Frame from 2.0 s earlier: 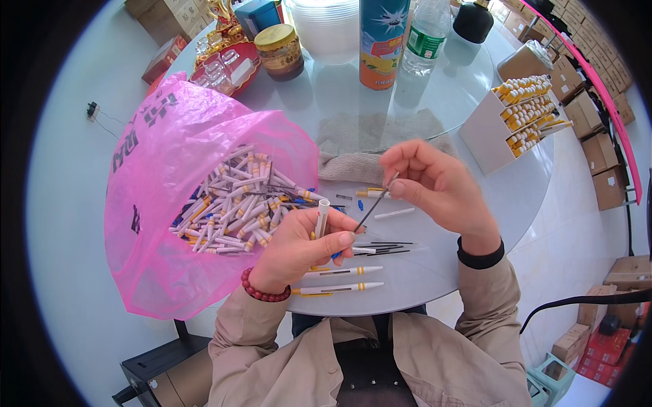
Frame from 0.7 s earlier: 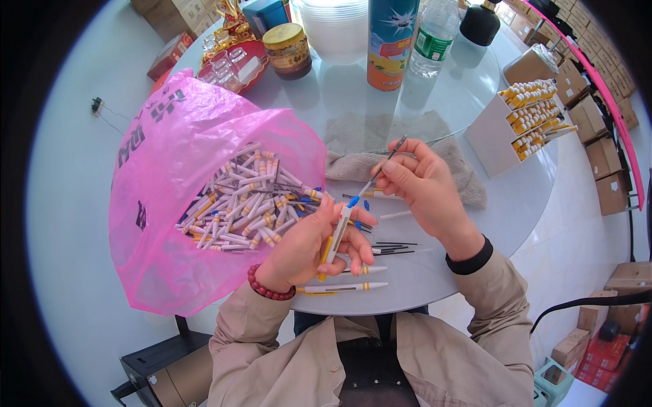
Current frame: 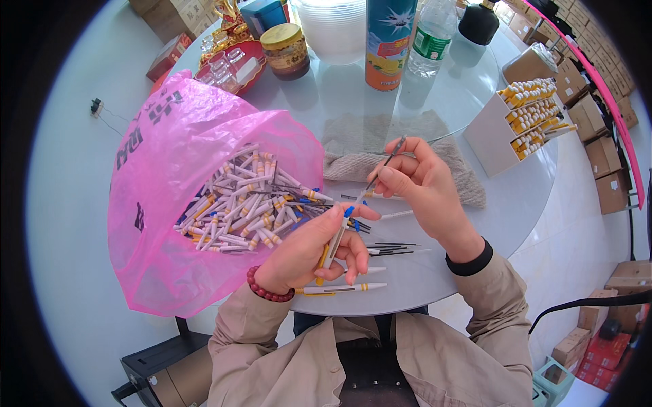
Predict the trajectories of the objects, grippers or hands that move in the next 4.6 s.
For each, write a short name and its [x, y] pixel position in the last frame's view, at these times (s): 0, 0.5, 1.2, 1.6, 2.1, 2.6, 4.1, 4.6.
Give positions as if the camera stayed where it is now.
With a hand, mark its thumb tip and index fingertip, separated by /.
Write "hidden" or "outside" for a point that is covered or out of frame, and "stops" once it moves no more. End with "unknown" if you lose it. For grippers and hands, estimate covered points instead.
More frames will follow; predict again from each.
white pen barrel with yellow clip: [333, 245] [336, 247] [337, 245] [336, 244] [332, 241] [282, 225] [325, 231] [334, 243]
black ink refill: [379, 173] [369, 185] [357, 208] [353, 212] [343, 213] [273, 191] [331, 211] [345, 222]
left hand: [333, 200]/[373, 219] [343, 206]/[374, 228] [344, 206]/[368, 227] [337, 201]/[366, 219] [336, 203]/[353, 219] [256, 182]/[279, 190] [325, 193]/[340, 204] [343, 208]/[355, 224]
right hand: [385, 168]/[385, 151] [372, 190]/[375, 171] [370, 193]/[364, 190] [365, 194]/[358, 194] [359, 198]/[350, 192] [352, 217]/[346, 213] [375, 194]/[373, 180] [377, 187]/[371, 181]

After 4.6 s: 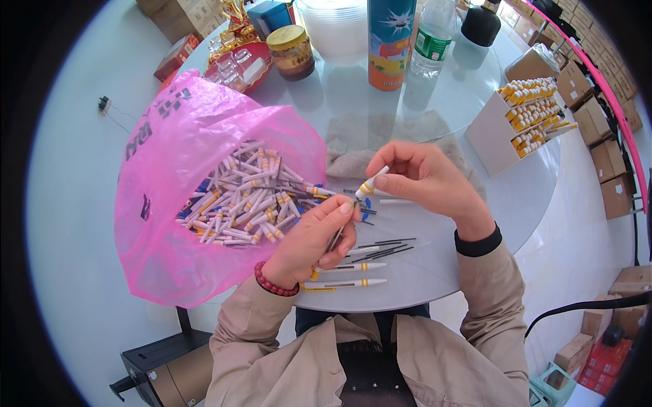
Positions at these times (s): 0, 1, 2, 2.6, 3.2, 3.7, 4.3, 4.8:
white pen tip with yellow rings: [372, 182] [360, 201] [354, 196] stops
left hand: [344, 203]/[357, 219] [339, 199]/[360, 220] [336, 198]/[358, 217] stops
right hand: [377, 182]/[372, 177] [350, 200]/[357, 203] [347, 191]/[346, 195] [349, 190]/[349, 194] [350, 190]/[343, 194] [349, 193]/[345, 192] [351, 192]/[352, 197] [352, 190]/[343, 192]

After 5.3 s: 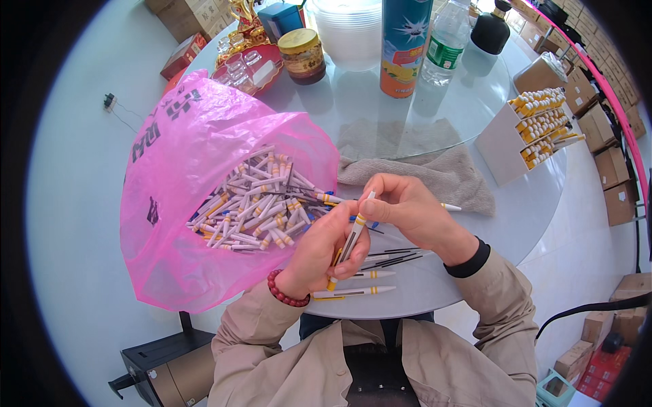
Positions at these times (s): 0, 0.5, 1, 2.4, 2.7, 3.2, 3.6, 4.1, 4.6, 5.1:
white pen barrel with yellow clip: [348, 247] [347, 247] [346, 247] [331, 222] [335, 218] [328, 222] [328, 223] [330, 225] [367, 277] [339, 282]
white pen tip with yellow rings: [366, 208] [366, 206] [365, 207] [375, 183] [381, 174] [379, 179] [382, 179] [384, 191] [409, 254] hidden
white and yellow pen: [357, 275] [357, 275] [357, 275] [357, 275] [357, 275] [357, 275] [357, 275] [357, 275] [357, 275] [344, 286]
left hand: [349, 208]/[368, 219] [345, 205]/[366, 217] [349, 207]/[368, 216] [275, 194]/[337, 216] [272, 193]/[346, 208] [269, 192]/[335, 215] [271, 190]/[332, 221] [268, 194]/[320, 237] [257, 206]/[332, 224] [246, 212]/[312, 225]
right hand: [362, 204]/[360, 206] [362, 203]/[358, 206] [362, 204]/[355, 206] [376, 174]/[365, 182] [384, 164]/[368, 171] [380, 169]/[367, 177] [381, 172]/[370, 177] [376, 191]/[372, 191] [404, 262]/[395, 253] [377, 284]/[379, 268]

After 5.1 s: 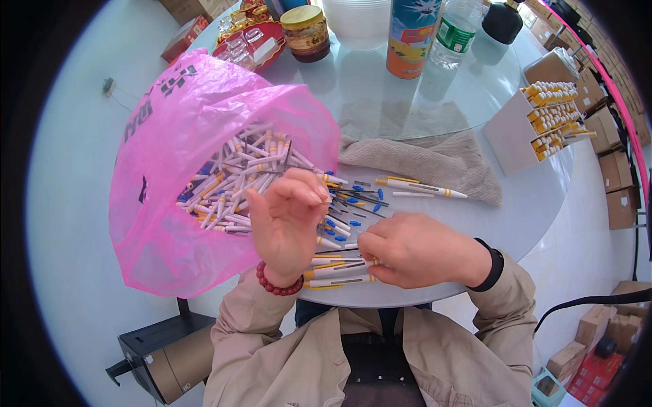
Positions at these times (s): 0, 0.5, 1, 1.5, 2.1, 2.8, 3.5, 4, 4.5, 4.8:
white pen barrel with yellow clip: [336, 269] [331, 271] [363, 272] [370, 268] stops
white and yellow pen: [342, 272] [333, 281] [374, 279] [387, 275] stops
white and yellow pen: [344, 281] [341, 287] [376, 287] [384, 284] stops
white pen barrel with yellow clip: hidden hidden hidden hidden hidden hidden hidden hidden [360, 187] [322, 186]
left hand: [238, 191]/[309, 206] [243, 190]/[310, 207] [262, 189]/[321, 198] [390, 295]/[371, 271] [378, 283]/[364, 267] [395, 281]/[372, 271] [397, 273]/[411, 253] [398, 268]/[399, 247] [364, 196]/[355, 172] [321, 172]/[335, 156]
right hand: [377, 272]/[379, 254] [364, 283]/[363, 268] [400, 276]/[401, 258] [407, 240]/[409, 231] [404, 228]/[409, 220] [389, 212]/[389, 208] [245, 207]/[247, 203] [243, 198]/[244, 195] [384, 189]/[383, 176] [396, 206]/[396, 200]

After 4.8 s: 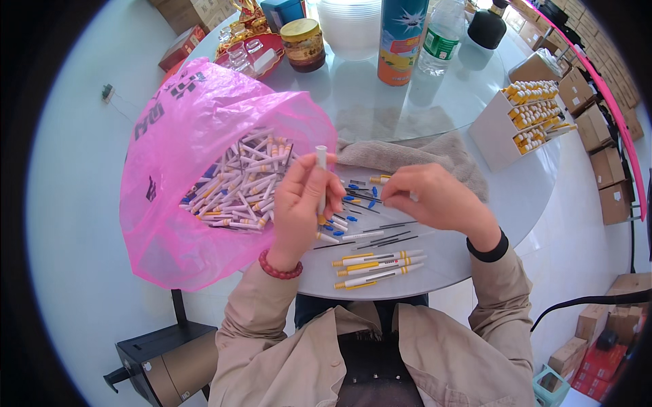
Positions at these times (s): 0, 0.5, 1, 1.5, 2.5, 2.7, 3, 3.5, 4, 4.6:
white pen barrel with yellow clip: [321, 183] [323, 190] [339, 187] [348, 212] [333, 208] [321, 200] [312, 196] [337, 210] [339, 212] [342, 214]
black ink refill: hidden hidden hidden [411, 156] [393, 174] [390, 175] [387, 175] [380, 176] [404, 159] [401, 166]
left hand: [320, 170]/[332, 156] [314, 166]/[330, 147] [333, 163]/[351, 146] [348, 182]/[369, 178] [330, 171]/[354, 179] [308, 164]/[333, 167] [291, 160]/[317, 158] [361, 197]/[370, 191] [362, 198]/[367, 202] [364, 199]/[370, 207]
right hand: [389, 201]/[389, 196] [393, 217]/[400, 210] [397, 217]/[389, 210] [406, 178]/[400, 178] [396, 192]/[391, 188] [393, 207]/[388, 201] [388, 211]/[381, 203] [377, 200]/[374, 193] [392, 176]/[388, 169] [389, 184]/[386, 174]

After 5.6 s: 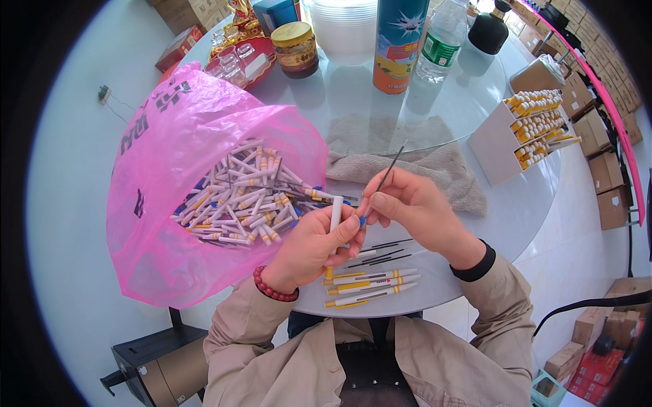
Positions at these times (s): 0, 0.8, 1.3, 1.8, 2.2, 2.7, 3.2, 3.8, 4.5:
white pen barrel with yellow clip: [333, 233] [340, 242] [340, 243] [340, 244] [340, 244] [338, 244] [319, 231] [318, 230] [336, 243]
black ink refill: [383, 181] [387, 173] [380, 181] [366, 196] [366, 197] [356, 207] [326, 193] [327, 193] [356, 208]
small blue plastic cap: [362, 221] [365, 204] [358, 213] hidden hidden hidden hidden hidden hidden
small metal spring: [349, 198] [349, 198] [349, 198] [349, 198] [349, 198] [349, 198] [349, 198] [359, 192] [373, 183]
left hand: [353, 215]/[361, 223] [336, 201]/[369, 220] [345, 205]/[370, 224] [347, 208]/[362, 231] [350, 211]/[360, 233] [347, 209]/[363, 225] [317, 189]/[332, 202] [319, 188]/[332, 201] [349, 209]/[358, 224]
right hand: [374, 199]/[367, 196] [383, 178]/[373, 180] [371, 192]/[364, 193] [363, 209]/[353, 207] [380, 175]/[370, 175] [366, 200]/[363, 202] [376, 198]/[371, 193] [362, 204]/[359, 197] [385, 179]/[378, 174]

